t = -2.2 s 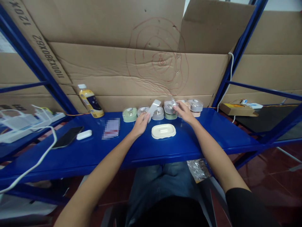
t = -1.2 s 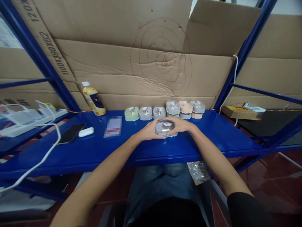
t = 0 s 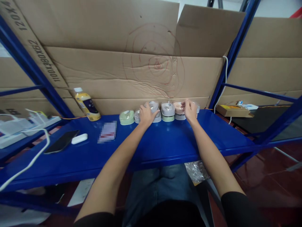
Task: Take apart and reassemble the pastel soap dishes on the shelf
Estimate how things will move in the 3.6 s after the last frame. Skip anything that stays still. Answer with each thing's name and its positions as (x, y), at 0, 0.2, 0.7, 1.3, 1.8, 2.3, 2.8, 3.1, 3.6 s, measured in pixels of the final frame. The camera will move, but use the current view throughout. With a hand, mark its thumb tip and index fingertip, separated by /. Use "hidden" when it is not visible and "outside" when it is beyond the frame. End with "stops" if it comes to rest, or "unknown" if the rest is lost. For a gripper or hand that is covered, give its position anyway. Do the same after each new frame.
green soap dish: (127, 117) (127, 117) (130, 115) (136, 123) (155, 132) (158, 129) (155, 122) (156, 131) (156, 131)
clear soap dish lid: (126, 114) (126, 114) hidden hidden (156, 129) (171, 107) (174, 106) (160, 122) (157, 128)
left hand: (159, 110)/(148, 103) (160, 109)/(151, 104) (135, 118)/(131, 111) (140, 128)/(134, 120) (156, 141)/(155, 119) (156, 132)/(156, 130) (153, 128)/(153, 124) (157, 137)/(153, 120) (158, 141)/(154, 120)
right hand: (186, 98)/(180, 105) (185, 98)/(180, 106) (181, 100)/(177, 108) (173, 105)/(172, 110) (156, 141)/(151, 123) (169, 110)/(170, 107) (170, 108)/(171, 104) (161, 133)/(156, 117) (158, 140)/(152, 123)

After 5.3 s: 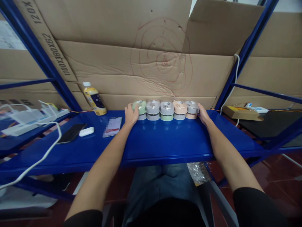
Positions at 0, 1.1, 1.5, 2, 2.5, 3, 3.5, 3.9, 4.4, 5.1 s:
grey soap dish: (153, 108) (144, 108) stops
green soap dish: (140, 108) (130, 108) stops
grey soap dish: (192, 108) (179, 108) (165, 130) (163, 128) (156, 112) (163, 127) (165, 128) (180, 129) (207, 116) (195, 112)
peach soap dish: (191, 116) (184, 113) (184, 113) (184, 113) (184, 113) (184, 113) (184, 113) (184, 113) (184, 113) (181, 112)
peach soap dish: (180, 108) (174, 108) (171, 108) stops
grey soap dish: (179, 117) (170, 117) stops
grey soap dish: (142, 117) (131, 117) stops
grey soap dish: (153, 117) (144, 117) stops
grey soap dish: (167, 108) (158, 108) stops
green soap dish: (167, 117) (159, 118) stops
clear soap dish lid: hidden (179, 104) (165, 126) (172, 117) (181, 112) (178, 113) (166, 125) (180, 126) (207, 114) hidden
cream soap dish base: hidden hidden (167, 137) (164, 133) (164, 133) (164, 133) (168, 136) (177, 136) hidden hidden
left hand: (137, 105)/(134, 104) (163, 129)/(162, 113) (164, 139)/(163, 119) (164, 137)/(163, 117) (153, 115)/(155, 118) (163, 132)/(163, 125) (167, 137)/(161, 115) (165, 134)/(162, 119) (164, 132)/(162, 124) (164, 133)/(162, 126)
right hand: (198, 102)/(195, 103) (186, 110)/(183, 102) (176, 136)/(166, 122) (171, 124)/(170, 113) (180, 110)/(177, 110) (175, 117)/(174, 111) (166, 136)/(161, 121) (181, 135)/(179, 121) (209, 112)/(215, 113) (183, 119)/(184, 110)

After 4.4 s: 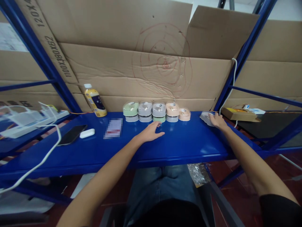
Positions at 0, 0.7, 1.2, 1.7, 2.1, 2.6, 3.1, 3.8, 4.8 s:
grey soap dish: (207, 118) (196, 114) stops
peach soap dish: (184, 114) (183, 114) (188, 125) (167, 134) (164, 133) (163, 131) (155, 121) (165, 132) (163, 133)
clear soap dish lid: hidden (183, 112) (189, 122) (168, 131) (176, 118) (178, 120) (181, 119) (167, 128) (164, 130)
cream soap dish base: hidden hidden hidden (173, 142) (165, 138) (165, 138) (165, 138) (169, 140) (169, 143)
left hand: (165, 133)/(163, 125) (164, 134)/(163, 127) (165, 134)/(163, 127) (166, 145)/(168, 124) (159, 142)/(164, 133) (163, 135)/(164, 133) (153, 125)/(152, 124) (164, 142)/(160, 119) (162, 146)/(161, 122)
right hand: (208, 114)/(214, 114) (183, 120)/(184, 111) (183, 124)/(190, 118) (167, 144)/(163, 125) (174, 120)/(172, 117) (176, 117)/(174, 117) (177, 117)/(175, 116) (165, 139)/(163, 123) (161, 141)/(161, 123)

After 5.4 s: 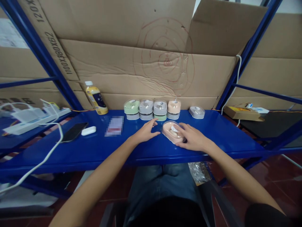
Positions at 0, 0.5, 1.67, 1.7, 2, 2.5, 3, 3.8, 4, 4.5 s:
peach soap dish: (173, 132) (185, 114) (187, 112) stops
peach soap dish: (174, 107) (174, 107) (169, 120) (167, 122) (165, 130) (164, 130) (159, 115) (166, 130) stops
clear soap dish lid: (173, 129) (186, 111) hidden hidden hidden hidden hidden hidden hidden hidden
clear soap dish lid: hidden hidden (169, 116) (166, 118) (166, 126) (179, 115) (181, 112) (167, 127) stops
cream soap dish base: hidden hidden (169, 124) (167, 126) (167, 137) (166, 134) (166, 134) (171, 138) stops
left hand: (161, 134)/(159, 120) (161, 133)/(161, 126) (160, 127)/(158, 115) (160, 127)/(158, 115) (164, 138)/(162, 118) (164, 139)/(164, 127) (156, 121)/(156, 119) (165, 140)/(160, 116) (166, 143)/(161, 117) (165, 144)/(160, 116)
right hand: (178, 145)/(173, 127) (184, 120)/(188, 112) (178, 123)/(171, 111) (178, 127)/(169, 114) (174, 137)/(163, 120) (174, 120)/(173, 113) (179, 111)/(176, 110) (165, 138)/(162, 121) (165, 139)/(162, 121) (164, 140)/(161, 122)

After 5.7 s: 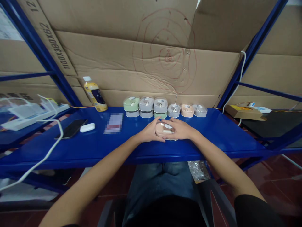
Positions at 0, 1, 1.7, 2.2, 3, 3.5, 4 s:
peach soap dish: (165, 131) (169, 130) (198, 104) (201, 105) stops
grey soap dish: (174, 110) (174, 110) (174, 110) (174, 110) (171, 126) (166, 127) (164, 122)
clear soap dish lid: (166, 127) (169, 126) (199, 101) hidden hidden hidden hidden
clear soap dish lid: hidden hidden hidden hidden (172, 122) (182, 111) (186, 112)
cream soap dish base: hidden hidden hidden hidden (173, 133) (167, 134) (167, 134)
left hand: (165, 142)/(162, 116) (164, 140)/(162, 115) (164, 131)/(160, 116) (164, 131)/(161, 117) (165, 138)/(161, 114) (164, 133)/(166, 129) (161, 128)/(161, 125)
right hand: (163, 139)/(161, 120) (173, 141)/(170, 121) (194, 108)/(205, 101) (178, 112)/(181, 101) (168, 128)/(169, 114) (175, 115)/(178, 107) (182, 110)/(181, 104)

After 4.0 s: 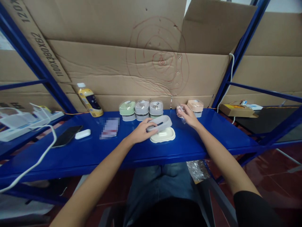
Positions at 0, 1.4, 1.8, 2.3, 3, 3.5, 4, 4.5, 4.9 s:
grey soap dish: (159, 124) (164, 132) (164, 132) (164, 133) (167, 133) (168, 135) (173, 135) (169, 114) (167, 112)
clear soap dish lid: (181, 113) (165, 128) (165, 128) (165, 129) (168, 129) (168, 131) (174, 131) (169, 112) (168, 109)
cream soap dish base: (163, 135) (172, 141) (172, 141) (173, 141) (174, 142) (172, 145) hidden hidden hidden
left hand: (157, 130)/(157, 127) (165, 144)/(159, 113) (166, 143)/(158, 112) (167, 144)/(161, 113) (167, 145)/(162, 116) (164, 145)/(166, 122) (162, 134)/(160, 118) (160, 133)/(160, 121) (160, 132)/(160, 121)
right hand: (177, 112)/(176, 106) (165, 142)/(156, 126) (165, 141)/(156, 126) (165, 143)/(155, 127) (172, 142)/(163, 123) (171, 146)/(165, 124) (180, 148)/(174, 128) (165, 120)/(171, 111) (163, 116)/(169, 102)

